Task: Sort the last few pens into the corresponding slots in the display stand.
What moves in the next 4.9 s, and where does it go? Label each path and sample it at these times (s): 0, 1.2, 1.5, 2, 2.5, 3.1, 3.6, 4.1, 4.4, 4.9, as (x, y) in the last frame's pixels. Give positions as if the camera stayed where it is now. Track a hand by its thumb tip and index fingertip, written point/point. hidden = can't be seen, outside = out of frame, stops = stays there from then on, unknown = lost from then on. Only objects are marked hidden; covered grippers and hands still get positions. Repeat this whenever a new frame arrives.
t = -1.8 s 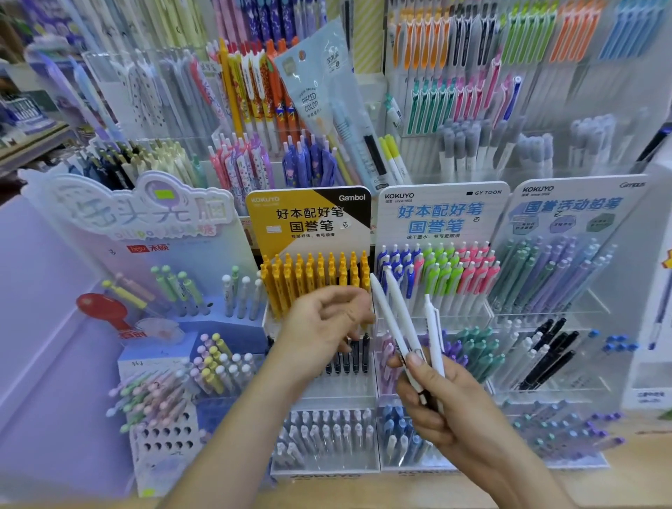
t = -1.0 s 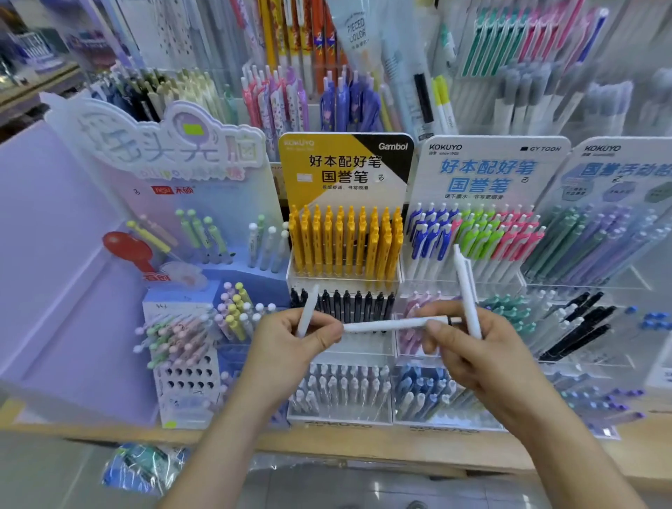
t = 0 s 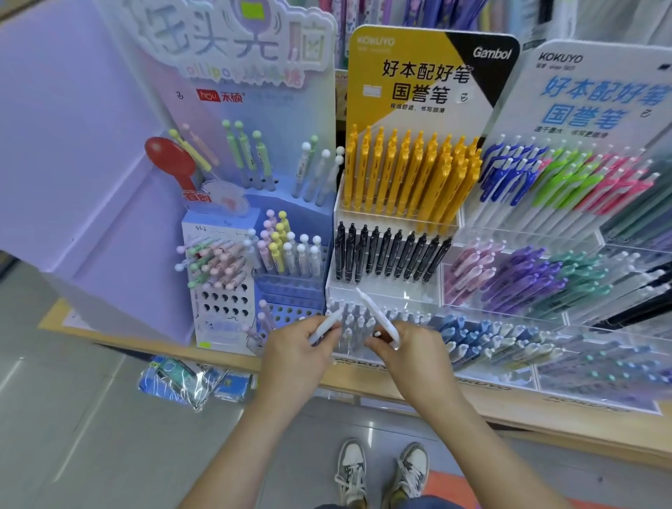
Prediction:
white pen with black clip: (326, 326) (332, 296) (317, 262) (335, 285) (319, 320) (314, 323) (314, 320) (308, 317) (316, 322) (367, 305)
white pen with black clip: hidden hidden (395, 310) (332, 379) hidden hidden (336, 355) (347, 357) (381, 360) (457, 357)
all-white click pen: (379, 317) (432, 290) (451, 286) (393, 293) (398, 324) (380, 333) hidden hidden hidden hidden
left hand: (340, 327)/(344, 325) (356, 308)/(357, 305) (353, 266)/(355, 269) (376, 296)/(378, 293) (338, 321)/(345, 321) (339, 326)/(342, 321) (340, 321)/(345, 315) (340, 319)/(345, 313) (355, 313)/(360, 309) (370, 285)/(384, 281)
right hand: (365, 334)/(377, 339) (449, 316)/(448, 310) (477, 310)/(470, 291) (425, 319)/(428, 305) (394, 317)/(386, 324) (366, 337)/(378, 334) (359, 338)/(360, 324) (361, 337)/(365, 344) (361, 332)/(353, 315) (414, 338)/(403, 339)

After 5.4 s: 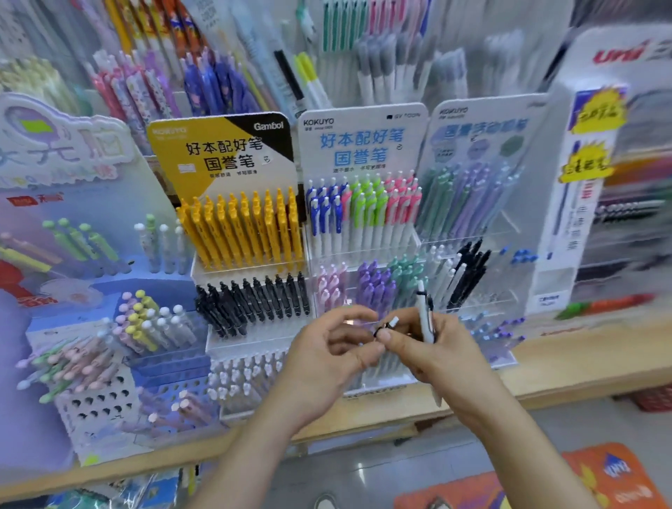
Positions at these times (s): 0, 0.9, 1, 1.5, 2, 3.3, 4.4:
white pen with black clip: (386, 325) outside outside outside outside outside hidden
white pen with black clip: (426, 331) outside outside outside hidden hidden hidden
left hand: (377, 348)/(375, 322) outside outside outside outside outside/(671, 193) outside/(671, 193)
right hand: (380, 335)/(379, 334) outside outside outside outside/(657, 191) outside outside

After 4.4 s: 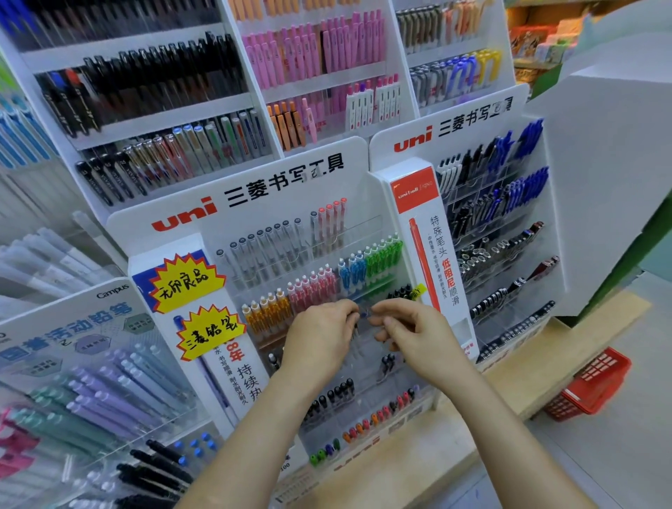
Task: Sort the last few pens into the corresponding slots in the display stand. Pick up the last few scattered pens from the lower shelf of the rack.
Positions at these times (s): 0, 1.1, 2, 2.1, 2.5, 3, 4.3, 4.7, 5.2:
left hand: (359, 308)/(360, 302) outside (355, 458)/(350, 446) (362, 464)/(368, 473) (310, 441)/(299, 430) (338, 444)/(335, 439) outside outside outside
right hand: (387, 319)/(370, 309) (602, 506)/(600, 502) (372, 458)/(370, 432) (360, 453)/(357, 427) (342, 477)/(341, 441) (371, 454)/(365, 441) outside outside outside

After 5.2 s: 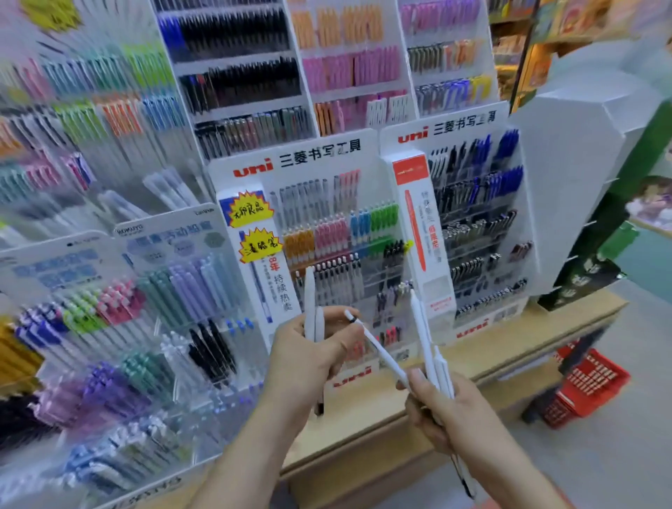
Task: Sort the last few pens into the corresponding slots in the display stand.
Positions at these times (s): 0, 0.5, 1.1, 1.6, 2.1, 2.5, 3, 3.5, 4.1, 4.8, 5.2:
white pen with black clip: (378, 349) (355, 223) hidden hidden hidden hidden hidden hidden hidden hidden hidden
white pen with black clip: (458, 467) hidden hidden (437, 305) (427, 289) (422, 289) (370, 294) (353, 279) (382, 247) (368, 243) hidden
white pen with black clip: (310, 304) (327, 197) (368, 238) (374, 244) (361, 217) (343, 213) (267, 228) (300, 294) (324, 217) (372, 231) (378, 240)
white pen with black clip: (319, 327) hidden hidden hidden (370, 229) (353, 227) (280, 241) hidden hidden hidden hidden
all-white click pen: (423, 336) (434, 274) (423, 236) (422, 240) (404, 241) (388, 235) (326, 256) (284, 362) (339, 263) hidden hidden
all-white click pen: (444, 378) (444, 312) (435, 263) (441, 285) (430, 271) (428, 275) (389, 288) (378, 300) (427, 274) (418, 250) (421, 263)
left hand: (358, 322)/(360, 321) (358, 213)/(352, 209) (372, 245)/(368, 251) (367, 248)/(359, 257) (393, 219)/(401, 226) (374, 216)/(380, 214) (297, 231)/(306, 228) (324, 300)/(325, 322) (352, 225)/(355, 232) (369, 246)/(360, 248) (366, 254)/(360, 251)
right hand: (402, 370)/(402, 395) (418, 301)/(408, 317) (412, 256)/(405, 269) (415, 256)/(398, 269) (407, 257)/(392, 277) (400, 256)/(388, 273) (362, 268)/(345, 259) (367, 264)/(365, 257) (399, 263)/(398, 258) (398, 251)/(391, 244) (408, 236)/(397, 243)

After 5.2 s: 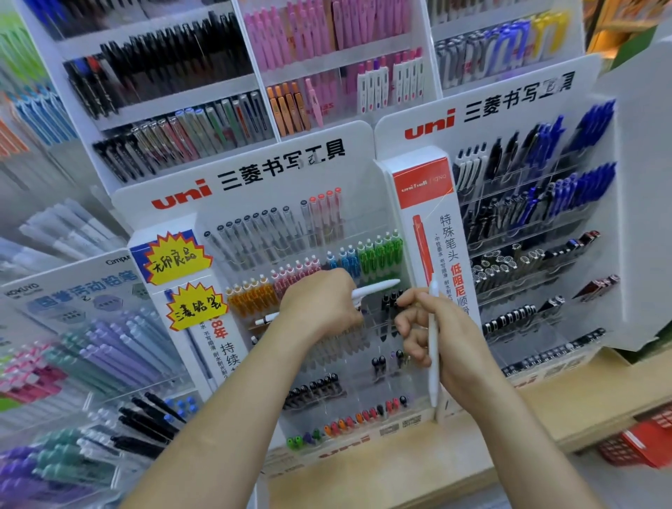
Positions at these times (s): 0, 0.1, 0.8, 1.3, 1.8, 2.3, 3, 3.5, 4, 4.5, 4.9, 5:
white pen with black clip: (373, 290) (362, 280) (278, 285) (353, 331) (387, 264) hidden hidden hidden hidden hidden hidden hidden
white pen with black clip: hidden hidden (320, 335) (280, 294) (313, 303) (308, 304) (270, 298) (245, 311) (243, 366) (348, 347) (331, 313) (317, 318)
all-white click pen: hidden hidden (342, 337) (277, 315) hidden hidden (313, 360) (305, 343) (328, 373) (458, 346) (405, 269) (380, 271)
all-white click pen: (434, 341) (432, 346) (388, 333) (436, 318) (459, 239) (380, 287) (406, 278) (353, 324) (356, 381) (438, 345) (434, 294) (408, 297)
left hand: (356, 308)/(344, 310) (364, 301)/(343, 309) (295, 267)/(313, 285) (310, 301)/(311, 307) (324, 310)/(324, 307) (318, 310)/(320, 309) (294, 283)/(322, 297) (256, 283)/(301, 285) (239, 324)/(287, 306) (355, 355)/(355, 332) (249, 349)/(262, 318) (247, 342)/(261, 320)
right hand: (415, 293)/(398, 305) (417, 295)/(398, 304) (351, 343)/(331, 324) (395, 323)/(378, 326) (413, 247)/(406, 246) (360, 292)/(371, 308) (365, 270)/(360, 289) (306, 370)/(307, 361) (290, 395)/(291, 393) (401, 336)/(396, 324) (366, 302)/(368, 287) (347, 304)/(348, 296)

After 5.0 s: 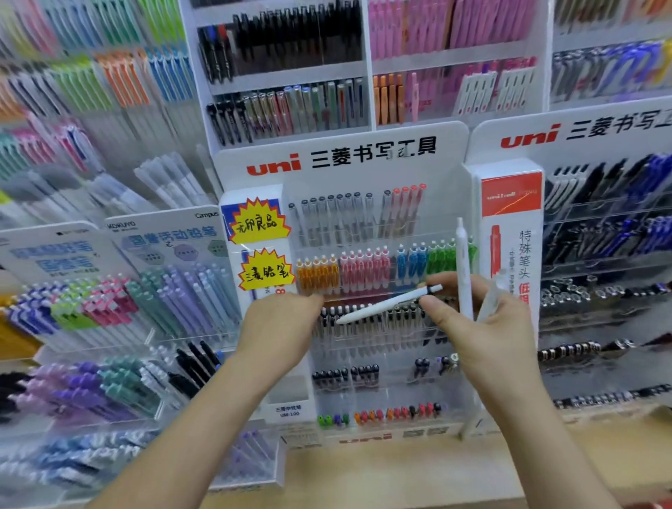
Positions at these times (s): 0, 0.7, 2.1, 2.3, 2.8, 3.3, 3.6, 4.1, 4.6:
white pen with black clip: (388, 304) (326, 287) hidden hidden hidden hidden hidden hidden hidden
all-white click pen: (463, 271) (371, 244) (342, 301) (338, 326) (94, 430) outside outside outside hidden
all-white click pen: (489, 302) (398, 267) (372, 295) (363, 307) (137, 388) (1, 423) outside outside outside
left hand: (302, 315)/(318, 297) (289, 307)/(291, 279) (307, 308)/(314, 300) (295, 293)/(306, 305) (55, 366)/(89, 371) outside outside outside outside
right hand: (421, 297)/(426, 289) (349, 275)/(348, 269) (342, 285)/(324, 289) (334, 296)/(300, 308) (108, 381)/(77, 422) (21, 386)/outside outside outside outside

